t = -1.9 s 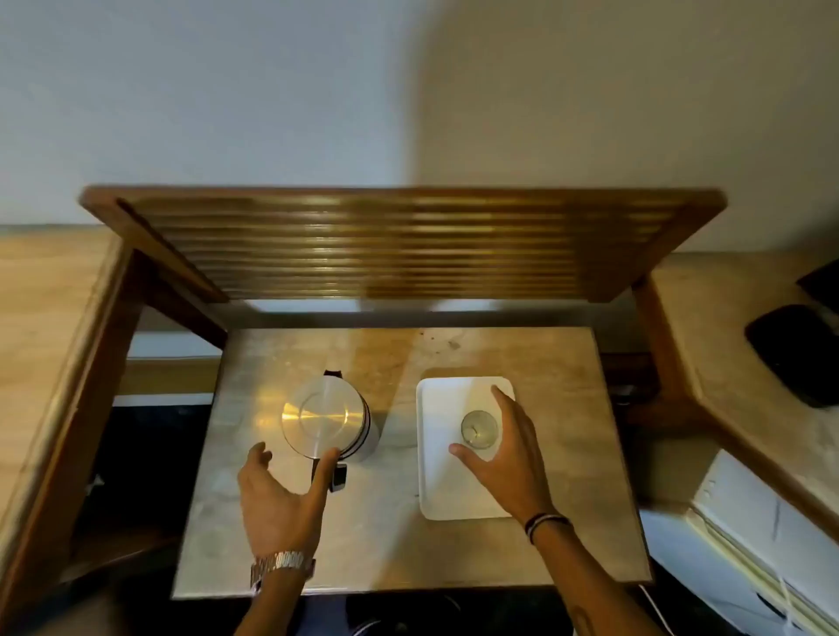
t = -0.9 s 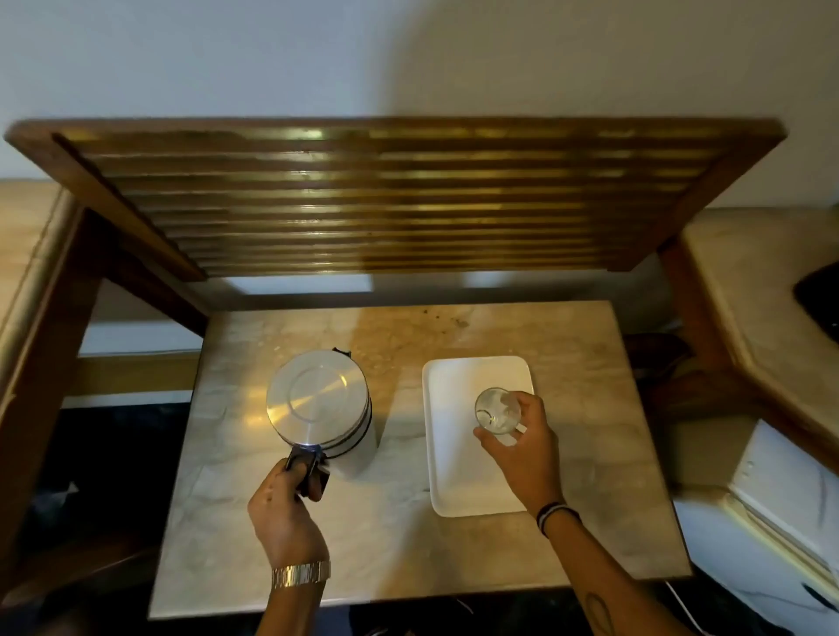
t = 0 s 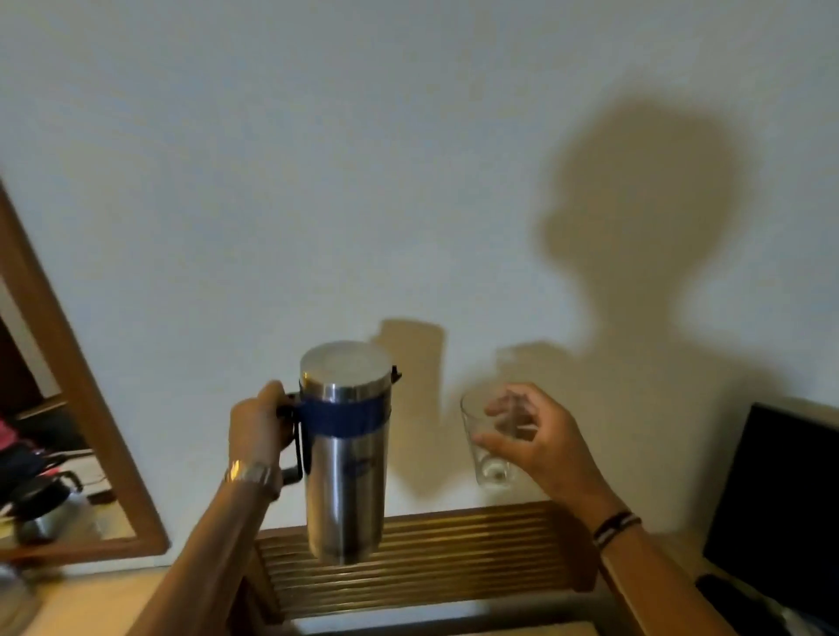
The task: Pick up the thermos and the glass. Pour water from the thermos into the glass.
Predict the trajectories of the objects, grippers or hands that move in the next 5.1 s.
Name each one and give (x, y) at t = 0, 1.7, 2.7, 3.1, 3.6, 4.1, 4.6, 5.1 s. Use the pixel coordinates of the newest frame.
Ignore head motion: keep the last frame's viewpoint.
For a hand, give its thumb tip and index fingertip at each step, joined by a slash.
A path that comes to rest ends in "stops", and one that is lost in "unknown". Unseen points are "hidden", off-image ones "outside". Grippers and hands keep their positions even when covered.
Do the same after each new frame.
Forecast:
steel thermos with blue band: (345, 452) (343, 252) (323, 222) (327, 218) (336, 213) (330, 206) (330, 202) (332, 195)
clear drinking glass: (490, 439) (468, 303) (453, 306) (452, 311) (457, 307) (456, 307) (452, 306) (454, 300)
left hand: (283, 393)/(286, 408) (339, 124)/(339, 110) (399, 106)/(354, 113) (412, 115)/(371, 105) (425, 103)/(382, 95) (423, 97)/(378, 89) (424, 91)/(378, 84) (424, 84)/(380, 73)
right hand: (478, 436)/(496, 394) (444, 272)/(474, 246) (428, 282)/(457, 249) (427, 284)/(454, 251) (435, 282)/(461, 247) (434, 285)/(459, 249) (433, 286)/(458, 248) (432, 276)/(459, 241)

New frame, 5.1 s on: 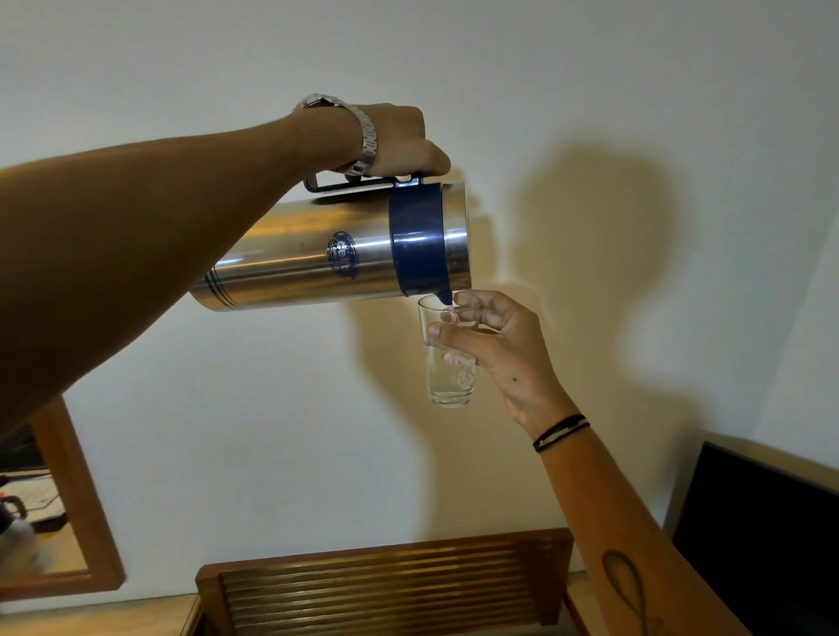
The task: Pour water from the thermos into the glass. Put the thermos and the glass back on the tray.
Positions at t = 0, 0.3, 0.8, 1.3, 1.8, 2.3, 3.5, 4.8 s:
steel thermos with blue band: (338, 245) (340, 244) (340, 242) (347, 242) (341, 247) (354, 296) (304, 476) outside
clear drinking glass: (448, 351) (448, 349) (445, 349) (450, 347) (447, 349) (446, 353) (455, 436) outside
left hand: (432, 166)/(396, 154) (436, 165)/(398, 154) (437, 164)/(398, 153) (441, 162)/(403, 152) (436, 165)/(399, 156) (365, 192)/(348, 204) (239, 443)/(249, 460) outside
right hand: (432, 332)/(454, 298) (429, 333)/(452, 302) (429, 332)/(452, 303) (432, 328)/(454, 301) (427, 330)/(449, 302) (430, 334)/(452, 306) (441, 438)/(466, 403) outside

